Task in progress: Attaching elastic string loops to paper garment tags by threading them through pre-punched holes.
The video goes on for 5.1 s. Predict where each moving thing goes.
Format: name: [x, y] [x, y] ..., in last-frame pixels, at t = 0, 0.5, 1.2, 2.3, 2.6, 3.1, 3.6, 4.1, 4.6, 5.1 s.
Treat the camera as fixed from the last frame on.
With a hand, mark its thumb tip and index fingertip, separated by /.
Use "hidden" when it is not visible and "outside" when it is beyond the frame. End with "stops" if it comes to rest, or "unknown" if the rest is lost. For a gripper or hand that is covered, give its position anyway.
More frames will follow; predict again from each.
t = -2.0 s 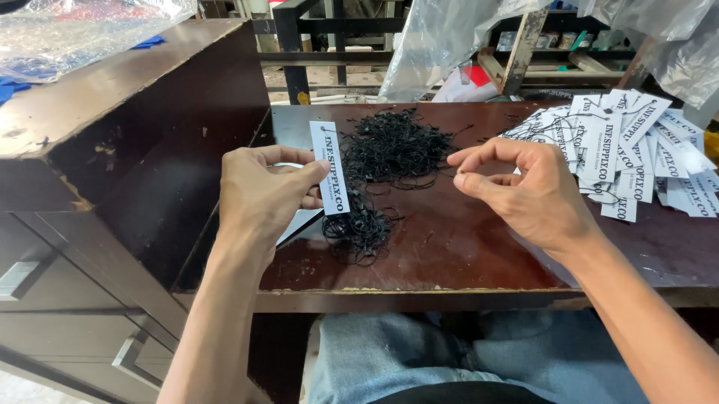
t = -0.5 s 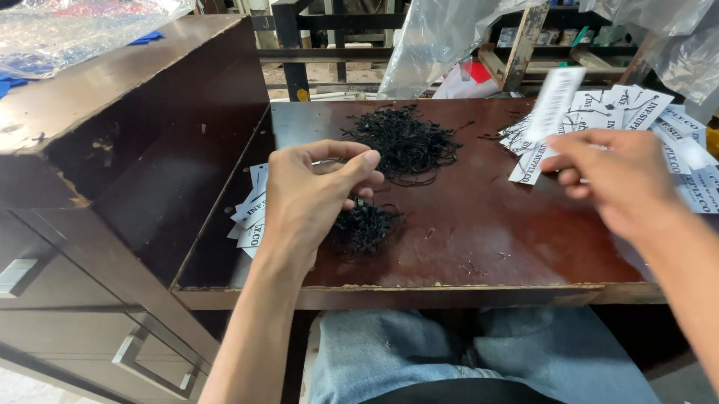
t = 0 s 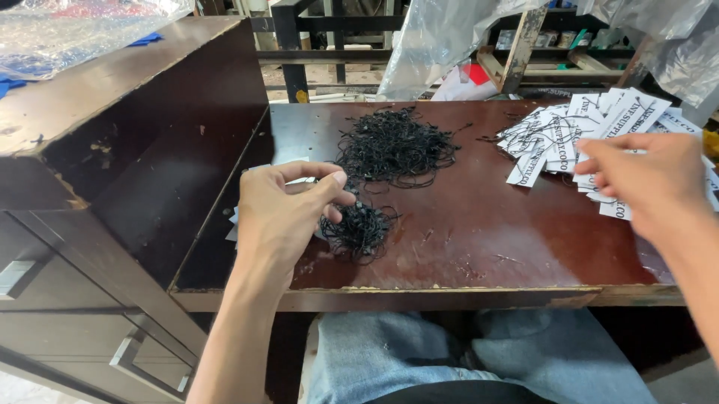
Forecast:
black elastic string loop: hidden [407, 184] [400, 184] [425, 181] [436, 185] [424, 179] [418, 179] [416, 186] [425, 185] [419, 184]
left hand: [344, 174]/[348, 183] [345, 191]/[351, 191] [379, 187]/[387, 170] [408, 187]/[415, 172] [434, 202]/[444, 189] [398, 191]/[405, 184] [398, 185]/[387, 153] [406, 180]/[394, 173] [328, 162]/[340, 165] [247, 201]/[256, 197]
right hand: [580, 144]/[584, 157] [423, 197]/[421, 192] [414, 188]/[414, 190] [443, 173]/[439, 170] [438, 169]/[435, 170] [445, 172]/[446, 165] [416, 196]/[414, 177] [419, 196]/[416, 181] [435, 180]/[433, 175] [435, 178]/[428, 173]

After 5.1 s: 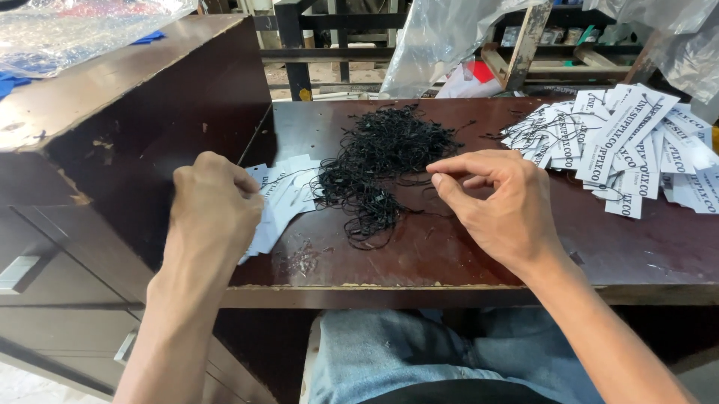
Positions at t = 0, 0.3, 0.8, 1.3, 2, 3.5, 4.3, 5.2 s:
white printed garment tag: hidden hidden hidden hidden [257, 176] [398, 174] [411, 185] [418, 193]
left hand: [248, 200]/[257, 196] [267, 214]/[257, 192] [260, 209]/[246, 183] [243, 193]/[249, 180] [243, 180]/[259, 186] [390, 181]/[408, 178] [409, 189]/[432, 188] [422, 175]/[433, 193]
right hand: [436, 176]/[429, 172] [432, 183]/[425, 180] [431, 184]/[426, 179] [431, 184]/[426, 180] [431, 188]/[422, 183] [421, 187]/[422, 192] [424, 199]/[423, 195] [417, 192]/[418, 195]

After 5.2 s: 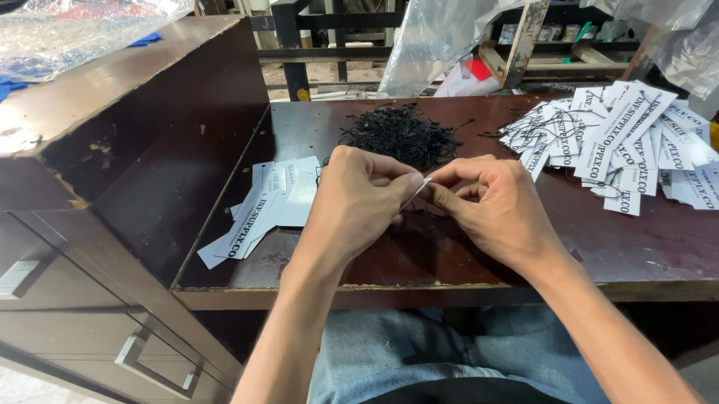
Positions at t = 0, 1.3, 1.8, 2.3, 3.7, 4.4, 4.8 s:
white printed garment tag: [416, 193] [421, 224] [420, 200] [385, 181] [400, 149] [547, 99] [572, 122]
black elastic string loop: [428, 185] [425, 175] [418, 168] [404, 158] [383, 124] [535, 72] hidden
left hand: [420, 175]/[431, 192] [429, 177]/[426, 176] [404, 165]/[402, 159] [362, 153]/[358, 152] [376, 122]/[380, 120] [292, 162]/[299, 165] [293, 180]/[304, 186]
right hand: [415, 192]/[416, 194] [422, 184]/[423, 182] [434, 168]/[434, 170] [443, 161]/[442, 163] [427, 181]/[424, 173] [575, 138]/[572, 128] [595, 122]/[607, 132]

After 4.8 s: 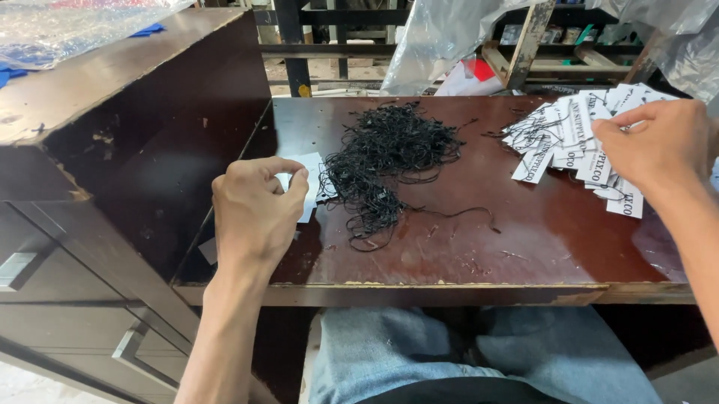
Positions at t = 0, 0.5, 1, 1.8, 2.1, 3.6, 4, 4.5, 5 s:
white printed garment tag: hidden hidden hidden hidden [291, 179] [400, 201] stops
black elastic string loop: [455, 213] [450, 212] [447, 191] [422, 176] [420, 168] [434, 185] [436, 182] stops
left hand: [298, 174]/[308, 179] [317, 176]/[322, 176] [447, 204]/[465, 211] [325, 199]/[294, 171] [300, 184]/[290, 172] [392, 194]/[408, 163] [392, 185]/[406, 160] [408, 187]/[403, 166] [402, 183]/[400, 161]
right hand: [600, 122]/[612, 133] [481, 206]/[476, 207] [452, 185]/[445, 197] [434, 167]/[428, 157] [426, 152]/[420, 147] [407, 184]/[411, 177] [424, 180]/[407, 161] [414, 172]/[409, 182] [412, 169]/[410, 180]

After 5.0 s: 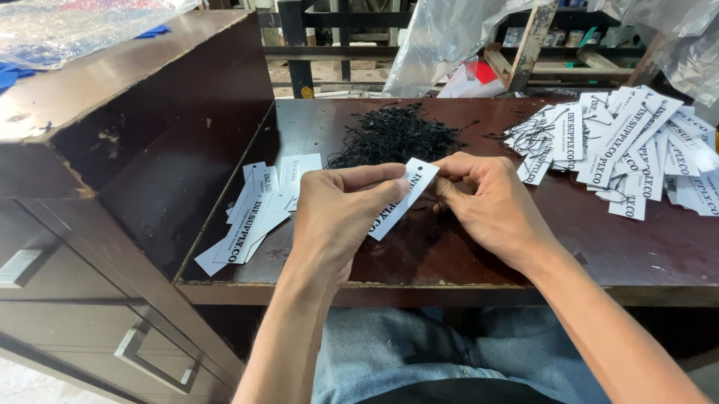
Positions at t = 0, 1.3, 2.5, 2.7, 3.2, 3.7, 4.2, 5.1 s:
white printed garment tag: [402, 199] [407, 205] [415, 193] [407, 216] [424, 220] [429, 201] [389, 176] [371, 162]
black elastic string loop: [436, 181] [438, 185] [428, 190] [419, 177] [421, 174] [420, 161] [405, 153] [412, 154]
left hand: [402, 186]/[400, 165] [413, 195]/[405, 179] [403, 186]/[422, 188] [398, 185]/[414, 184] [412, 182]/[417, 174] [401, 172]/[400, 156] [354, 159]/[347, 153] [331, 148]/[328, 147]
right hand: [412, 172]/[409, 184] [418, 182]/[420, 170] [423, 196]/[417, 181] [438, 183]/[421, 163] [417, 177]/[414, 172] [430, 155]/[430, 156] [451, 148]/[454, 143] [493, 160]/[487, 161]

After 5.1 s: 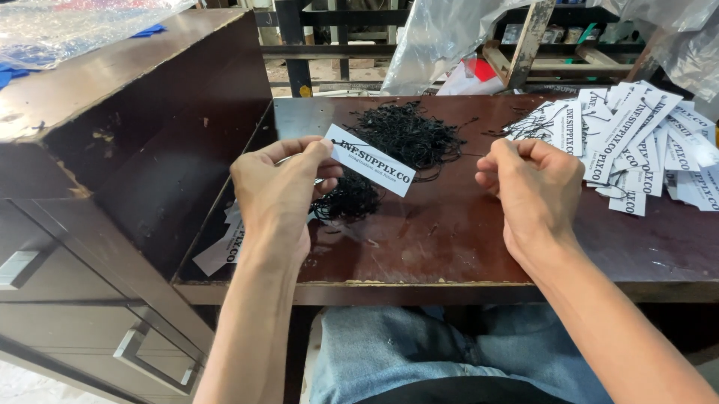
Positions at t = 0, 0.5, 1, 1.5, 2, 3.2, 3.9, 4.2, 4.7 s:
white printed garment tag: [368, 160] [388, 155] [424, 139] [440, 139] [423, 163] [420, 175] [395, 158] [414, 145] [615, 99]
black elastic string loop: [410, 151] [361, 134] [405, 114] [418, 112] [414, 149] [417, 162] [387, 153] [395, 134] hidden
left hand: [328, 146]/[325, 145] [344, 139]/[346, 134] [333, 132]/[345, 138] [393, 178]/[392, 164] [401, 140]/[408, 133] [402, 145]/[405, 154] [374, 134]/[371, 133] [374, 138]/[363, 132] [343, 191]/[341, 180]
right hand: [492, 157]/[486, 159] [432, 147]/[429, 138] [453, 167]/[446, 160] [466, 158]/[463, 158] [445, 181]/[438, 186] [434, 183]/[444, 207] [438, 192]/[431, 193] [452, 184]/[442, 188] [615, 113]/[624, 118]

